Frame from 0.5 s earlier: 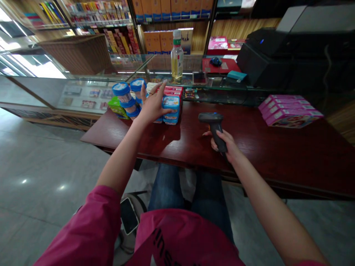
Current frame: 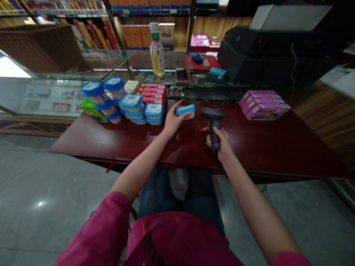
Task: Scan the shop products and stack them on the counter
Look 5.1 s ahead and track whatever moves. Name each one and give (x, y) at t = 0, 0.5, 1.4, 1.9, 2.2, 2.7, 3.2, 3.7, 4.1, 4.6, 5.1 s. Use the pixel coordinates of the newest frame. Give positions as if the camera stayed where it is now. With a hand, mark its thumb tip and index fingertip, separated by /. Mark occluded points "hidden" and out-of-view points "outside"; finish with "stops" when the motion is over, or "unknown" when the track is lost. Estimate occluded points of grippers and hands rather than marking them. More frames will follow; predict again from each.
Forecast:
black barcode scanner: (214, 123) (212, 123) (207, 126) (211, 125) (249, 126) (317, 134) (320, 136) (315, 132) (218, 124) (196, 124) (210, 120)
blue-lidded rectangular tub: (186, 112) (180, 108) (179, 111) (180, 110) (195, 123) (242, 139) (277, 121) stops
blue-lidded rectangular tub: (154, 111) (154, 111) (154, 111) (154, 111) (154, 111) (154, 111) (154, 111) (154, 111) (154, 111) (158, 111) (182, 109)
left hand: (190, 110)/(183, 101) (173, 104)/(180, 105) (171, 107)/(181, 107) (180, 107)/(180, 107) (198, 130)/(192, 119) (234, 145)/(243, 136) (276, 126)/(281, 123) (263, 130)/(271, 118) (175, 120)/(172, 105) (159, 118)/(159, 115) (171, 106)/(181, 104)
right hand: (212, 127)/(210, 128) (212, 129)/(206, 127) (208, 132)/(202, 132) (212, 130)/(206, 130) (248, 130)/(242, 130) (318, 132)/(307, 136) (322, 135)/(307, 138) (312, 136)/(299, 134) (221, 126)/(212, 126) (197, 127)/(192, 127) (209, 125)/(205, 125)

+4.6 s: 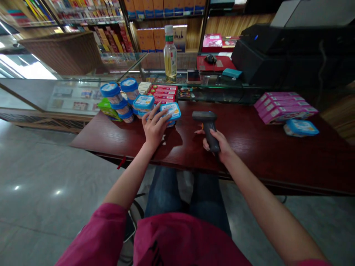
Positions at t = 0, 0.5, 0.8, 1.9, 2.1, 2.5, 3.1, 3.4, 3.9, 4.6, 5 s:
black barcode scanner: (208, 126) (224, 123) (217, 125) (262, 128) (321, 138) outside outside outside (223, 119) (221, 119) (214, 123)
blue-lidded rectangular tub: (170, 112) (193, 110) (191, 113) (206, 119) (232, 123) (319, 120) (317, 120) (313, 120) stops
blue-lidded rectangular tub: (166, 120) (166, 120) (166, 120) (166, 120) (166, 120) (166, 120) (166, 120) (166, 120) (167, 119) (185, 111) (183, 115)
left hand: (170, 119)/(171, 116) (182, 107)/(193, 105) (185, 110)/(188, 109) (203, 114)/(203, 116) (232, 120)/(227, 118) (319, 128)/(333, 124) (321, 129)/(332, 120) (274, 132)/(283, 117) (173, 126)/(173, 115) (177, 105)/(184, 107) (178, 106)/(183, 107)
right hand: (209, 129)/(203, 129) (222, 127)/(217, 127) (217, 130)/(211, 128) (261, 132)/(253, 134) (316, 141)/(307, 143) outside/(344, 153) outside/(344, 154) outside/(348, 150) (223, 120)/(219, 123) (222, 123)/(212, 123) (213, 127)/(209, 128)

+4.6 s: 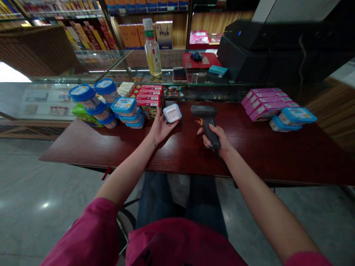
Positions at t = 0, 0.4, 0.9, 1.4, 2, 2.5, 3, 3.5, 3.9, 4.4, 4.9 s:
black barcode scanner: (207, 120) (201, 126) (209, 122) (323, 138) outside outside (259, 132) (193, 120) (194, 119) (211, 113) (204, 117)
blue-lidded rectangular tub: (172, 113) (171, 117) (171, 115) (234, 118) (313, 107) (317, 105) (309, 108) stops
blue-lidded rectangular tub: (124, 106) (124, 106) (124, 106) (124, 106) (124, 106) (124, 106) (124, 106) (127, 107) (141, 99) (180, 112) (180, 106)
left hand: (162, 107)/(170, 109) (163, 108)/(170, 108) (163, 110)/(170, 109) (238, 118)/(234, 112) (320, 111)/(325, 114) (320, 118)/(340, 101) (170, 124)/(171, 112) (135, 113)/(123, 104) (129, 102)/(134, 96) (169, 107)/(180, 105) (172, 100)/(177, 101)
right hand: (208, 125)/(199, 125) (200, 130)/(196, 131) (209, 126)/(204, 127) (312, 139)/(305, 141) (345, 145)/(333, 149) (351, 146)/(338, 148) (261, 137)/(251, 138) (195, 122)/(189, 125) (198, 121)/(188, 122) (213, 120)/(204, 120) (203, 123)/(199, 122)

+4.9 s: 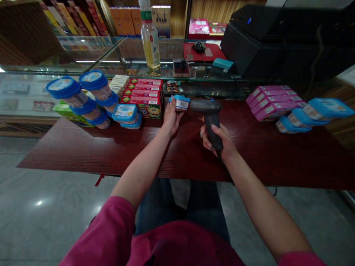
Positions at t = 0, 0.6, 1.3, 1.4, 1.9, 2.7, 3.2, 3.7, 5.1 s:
black barcode scanner: (210, 118) (246, 120) outside outside outside outside (209, 128) (194, 122) (193, 127)
blue-lidded rectangular tub: (181, 103) (193, 117) (272, 125) (272, 126) (275, 133) (272, 125) stops
blue-lidded rectangular tub: (125, 113) (125, 113) (125, 113) (125, 113) (125, 113) (125, 113) (127, 113) (135, 112) (151, 118)
left hand: (172, 97)/(178, 97) (200, 113)/(194, 109) (280, 124)/(277, 118) (277, 132)/(278, 122) (272, 140)/(279, 138) (248, 132)/(266, 123) (140, 119)/(124, 105) (122, 114)/(128, 112) (143, 115)/(147, 116)
right hand: (210, 125)/(204, 123) (245, 128)/(238, 124) outside/(354, 153) outside/(353, 153) outside/(351, 155) outside/(347, 158) (212, 133)/(204, 132) (202, 131)/(186, 128) (203, 138)/(189, 135)

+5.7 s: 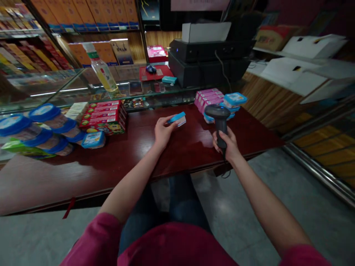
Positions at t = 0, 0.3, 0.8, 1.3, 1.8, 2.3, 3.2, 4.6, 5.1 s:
black barcode scanner: (220, 122) (253, 121) (257, 121) (252, 123) (152, 127) (146, 132) (146, 136) (256, 119) (256, 119)
blue-lidded rectangular tub: (177, 120) (213, 106) (218, 109) stops
blue-lidded rectangular tub: (94, 140) (94, 140) (94, 140) (94, 140) (94, 140) (118, 132) (120, 134) (221, 103) (222, 103)
left hand: (178, 122)/(175, 117) (217, 114)/(217, 107) (213, 117)/(220, 111) (197, 123)/(200, 112) (105, 143)/(84, 136) (106, 129)/(115, 130) (113, 130)/(119, 130) (220, 111)/(224, 105) (220, 112)/(220, 103)
right hand: (218, 131)/(217, 129) (244, 127)/(244, 128) (251, 126)/(244, 129) (240, 133)/(239, 129) (155, 139)/(152, 138) (150, 145)/(151, 152) (151, 146)/(149, 143) (242, 124)/(243, 129) (240, 126)/(243, 128)

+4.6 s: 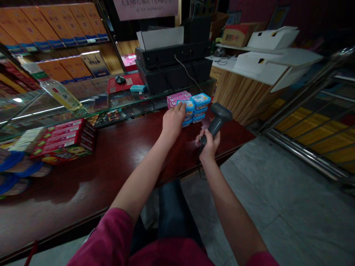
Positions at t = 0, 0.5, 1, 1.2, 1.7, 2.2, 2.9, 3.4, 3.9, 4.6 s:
black barcode scanner: (217, 120) (216, 119) (139, 132) (118, 136) (127, 131) (122, 133) (120, 134) (121, 133) (118, 142) (185, 126)
red snack box: (62, 151) (62, 151) (62, 151) (65, 150) (84, 153) (90, 151) (73, 143) (86, 147) (92, 145) (141, 134)
left hand: (187, 115)/(189, 108) (186, 117)/(186, 107) (87, 146)/(69, 135) (77, 156)/(59, 143) (81, 158)/(72, 147) (82, 157)/(70, 150) (63, 152)/(76, 149) (87, 152)/(77, 142) (91, 152)/(88, 142) (133, 139)/(136, 132)
right hand: (205, 127)/(209, 130) (203, 129)/(208, 130) (137, 147)/(136, 140) (118, 148)/(120, 145) (127, 139)/(131, 144) (123, 142)/(126, 142) (122, 144)/(125, 145) (122, 145)/(128, 146) (116, 157)/(123, 148) (177, 141)/(184, 139)

